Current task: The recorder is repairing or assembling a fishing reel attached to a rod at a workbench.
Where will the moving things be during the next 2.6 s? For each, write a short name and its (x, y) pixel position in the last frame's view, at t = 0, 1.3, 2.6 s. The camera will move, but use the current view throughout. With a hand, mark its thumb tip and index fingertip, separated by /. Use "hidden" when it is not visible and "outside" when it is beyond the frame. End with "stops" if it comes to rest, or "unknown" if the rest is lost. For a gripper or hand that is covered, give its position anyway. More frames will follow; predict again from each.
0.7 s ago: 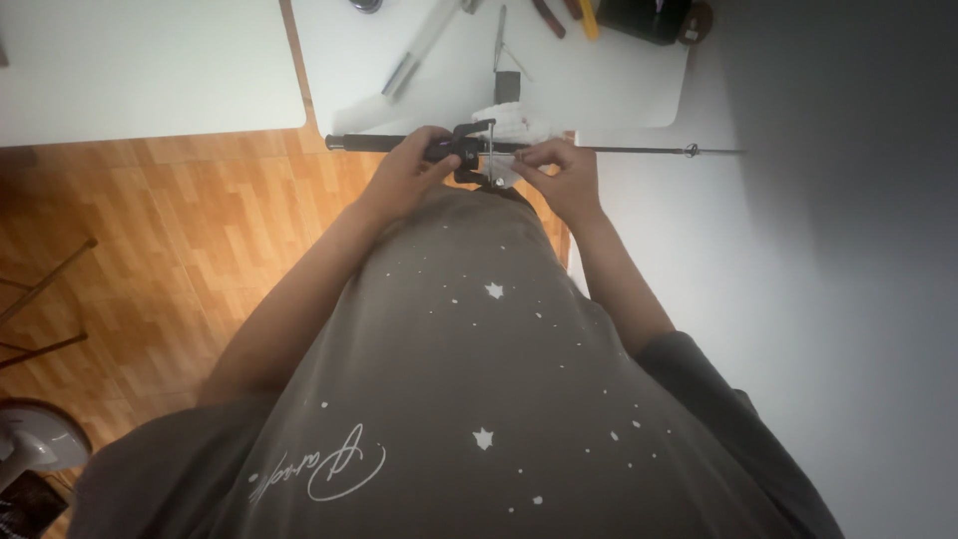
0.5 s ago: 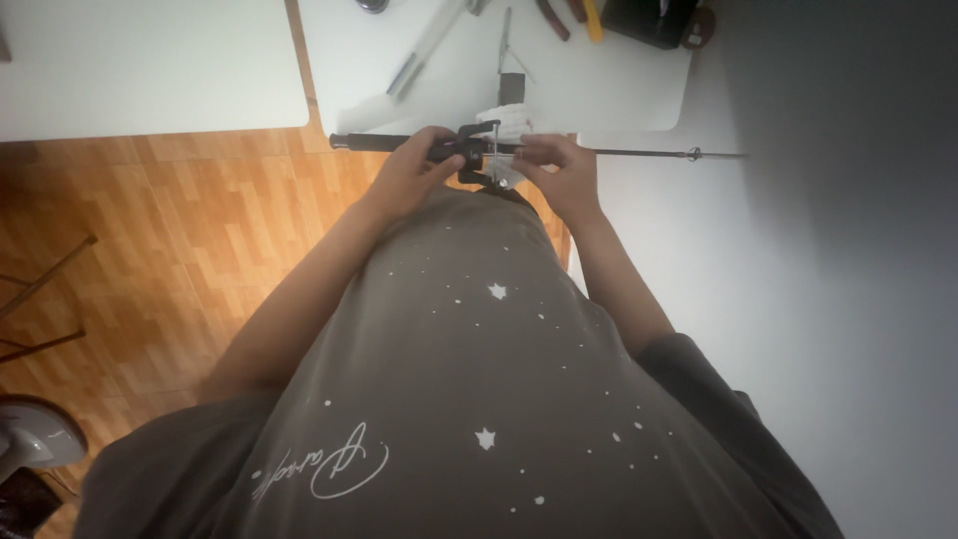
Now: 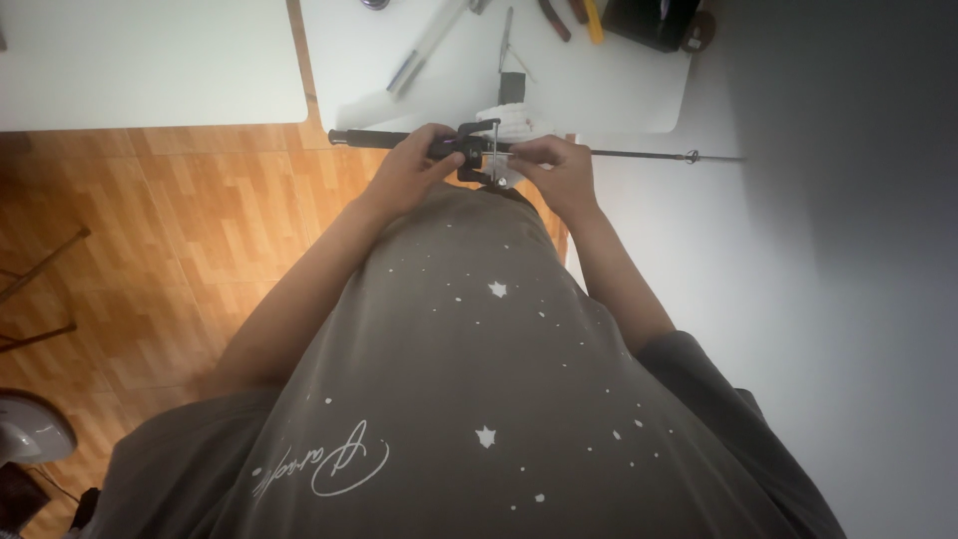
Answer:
right hand: (512, 163)/(517, 152) (489, 162)/(494, 153) (527, 159)/(528, 154)

